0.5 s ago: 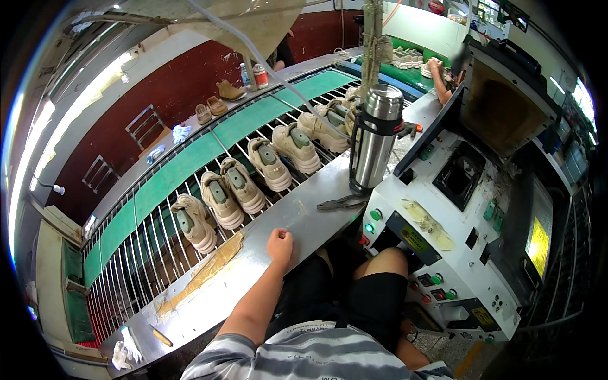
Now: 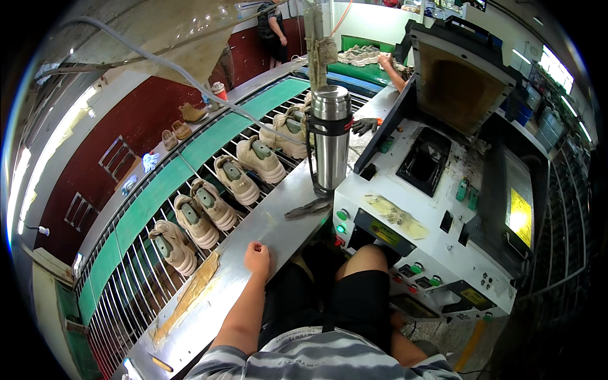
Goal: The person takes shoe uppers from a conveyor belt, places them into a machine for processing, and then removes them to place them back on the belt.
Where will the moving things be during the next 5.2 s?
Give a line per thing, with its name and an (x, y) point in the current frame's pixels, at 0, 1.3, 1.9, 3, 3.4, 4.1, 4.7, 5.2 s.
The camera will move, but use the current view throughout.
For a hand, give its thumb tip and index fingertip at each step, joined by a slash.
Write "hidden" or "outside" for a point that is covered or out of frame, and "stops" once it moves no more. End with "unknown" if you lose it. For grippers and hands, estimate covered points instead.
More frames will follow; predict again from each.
beige sneaker on green last: hidden (499, 234) (505, 207) (397, 236) (178, 324) (157, 270) (158, 267) (159, 265)
left hand: (262, 247)/(261, 247) (263, 245)/(261, 245) (258, 247)/(256, 247) (327, 297)/(331, 265) (187, 342)/(179, 339) (163, 274)/(152, 280) (163, 276)/(150, 280) (244, 278)/(233, 268)
right hand: (386, 313)/(387, 313) (382, 311)/(385, 309) (506, 206)/(525, 200) (391, 274)/(389, 247) (265, 309)/(258, 300) (390, 257)/(389, 255) (433, 166)/(438, 159) (442, 154)/(448, 152)

